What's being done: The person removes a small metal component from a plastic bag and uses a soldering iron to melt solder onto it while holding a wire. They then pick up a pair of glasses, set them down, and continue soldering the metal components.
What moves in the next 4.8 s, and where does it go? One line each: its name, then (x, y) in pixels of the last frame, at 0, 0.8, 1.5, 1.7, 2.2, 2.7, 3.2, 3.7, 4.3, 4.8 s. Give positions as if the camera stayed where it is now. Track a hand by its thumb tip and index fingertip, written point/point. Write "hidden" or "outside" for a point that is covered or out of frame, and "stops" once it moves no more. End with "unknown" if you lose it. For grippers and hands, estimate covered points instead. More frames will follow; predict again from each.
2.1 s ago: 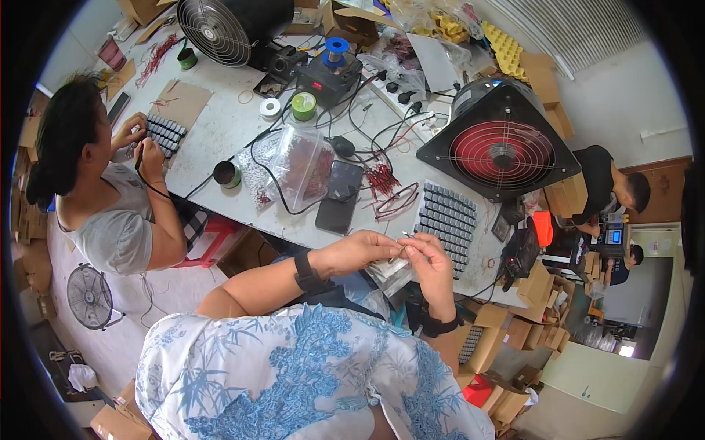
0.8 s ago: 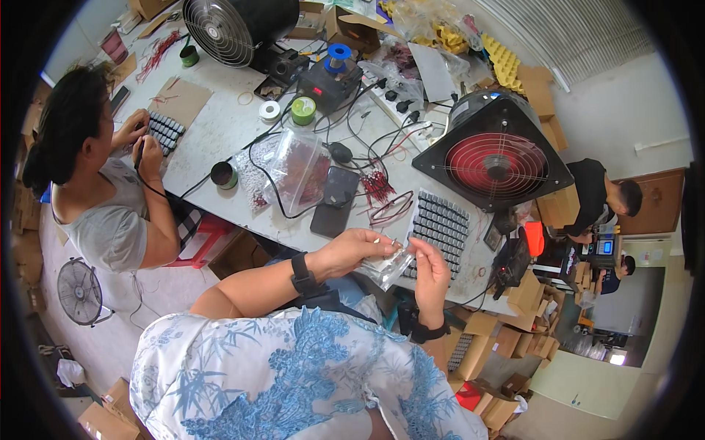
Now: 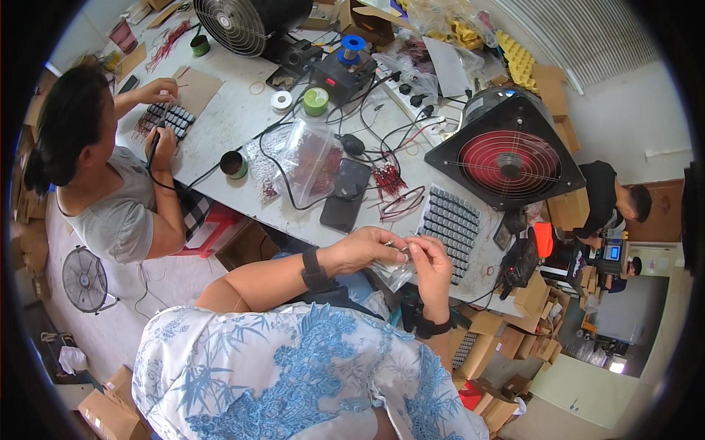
small clear zip bag of metal tips: (394, 271) (400, 252) (408, 247) (404, 248) (403, 249) (406, 252) (404, 252) (405, 256) (403, 252) (398, 256)
left hand: (402, 257)/(408, 251) (389, 220)/(401, 235) (394, 227)/(404, 240) (392, 228)/(402, 242) (388, 226)/(398, 239) (391, 227)/(400, 239) (389, 224)/(399, 237) (391, 227)/(400, 240) (390, 226)/(400, 239) (394, 231)/(404, 241)
right hand: (413, 247)/(411, 241) (422, 259)/(429, 253) (425, 251)/(429, 245) (422, 253)/(424, 246) (406, 263)/(411, 251) (416, 258)/(418, 252) (439, 259)/(434, 253) (438, 256)/(431, 251) (449, 253)/(440, 249) (448, 252)/(440, 249)

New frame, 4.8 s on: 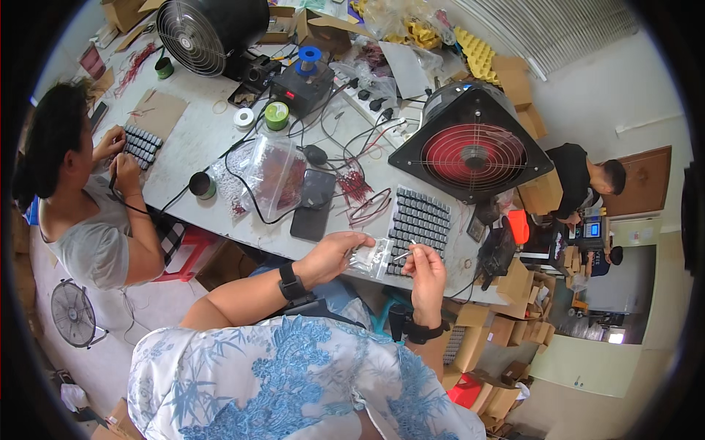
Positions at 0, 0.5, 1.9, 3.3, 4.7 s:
small clear zip bag of metal tips: (369, 258) (376, 271) (338, 235) (371, 250) (369, 260)
small metal soldering tip: (402, 255) (388, 252) (397, 235) (383, 237) (376, 238)
left hand: (362, 235)/(374, 243) (380, 249)/(387, 255) (330, 224)/(340, 227) (372, 232)/(379, 235) (371, 241)/(378, 243)
right hand: (419, 249)/(410, 247) (403, 245)/(395, 244) (404, 242)/(403, 238) (389, 241)/(393, 234) (380, 242)/(389, 242)

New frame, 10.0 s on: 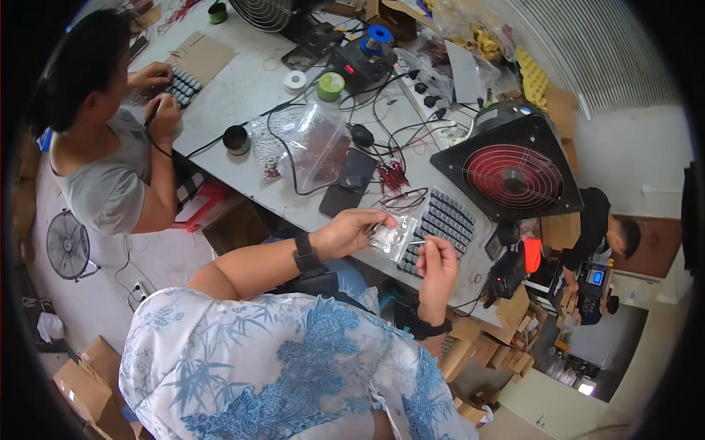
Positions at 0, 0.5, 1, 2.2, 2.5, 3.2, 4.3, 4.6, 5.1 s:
small clear zip bag of metal tips: (393, 238) (399, 242) (399, 239) (392, 244) (395, 245) (395, 262) (397, 249) stops
left hand: (380, 212)/(392, 222) (387, 217)/(398, 229) (386, 215)/(398, 226) (386, 219)/(391, 232) (389, 220)/(394, 232) (399, 238)/(408, 249) (390, 224)/(402, 238) stops

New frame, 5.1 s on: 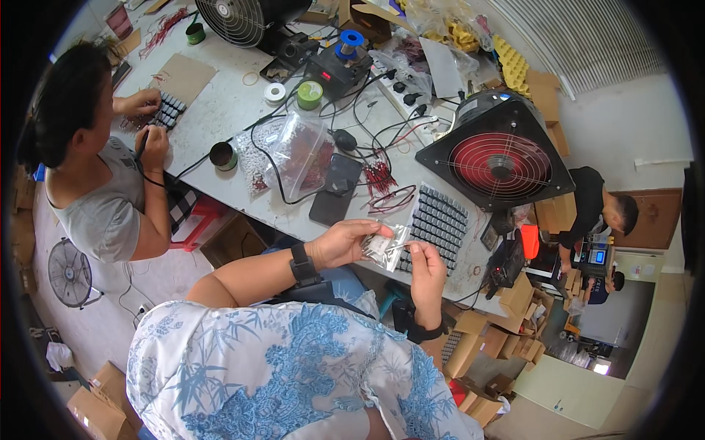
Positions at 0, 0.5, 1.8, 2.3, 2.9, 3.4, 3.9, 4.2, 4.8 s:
small clear zip bag of metal tips: (384, 246) (380, 246) (377, 238) (377, 238) (379, 237) (383, 234) (390, 230) (389, 232) (386, 236)
left hand: (375, 224)/(389, 234) (374, 224)/(387, 234) (368, 217)/(383, 224) (368, 216)/(382, 223) (369, 216)/(384, 223) (370, 215)/(387, 221) (381, 221)/(401, 225) (378, 215)/(403, 227) (370, 212)/(388, 220)
right hand: (416, 247)/(407, 246) (413, 245)/(405, 245) (413, 247)/(423, 222) (409, 250)/(430, 219) (410, 248)/(432, 220) (419, 248)/(431, 225) (370, 244)/(383, 241) (387, 244)/(390, 243) (408, 247)/(410, 241)

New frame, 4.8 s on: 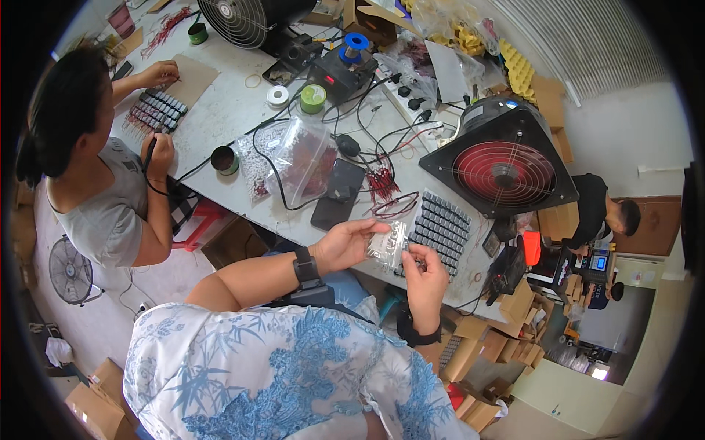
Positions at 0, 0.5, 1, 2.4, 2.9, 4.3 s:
small clear zip bag of metal tips: (387, 244) (390, 249) (395, 224) (372, 43) hidden hidden
yellow-handled pliers: hidden hidden (324, 42) (324, 42) (324, 42) (472, 252)
left hand: (371, 220)/(389, 229) (375, 223)/(386, 232) (377, 215)/(390, 218) (302, 183)/(314, 180) (304, 184)/(317, 178) (405, 278)/(410, 278)
right hand: (408, 256)/(411, 250) (406, 249)/(412, 243) (403, 246)/(411, 232) (377, 42)/(384, 44) (385, 44)/(398, 45) (466, 275)/(469, 277)

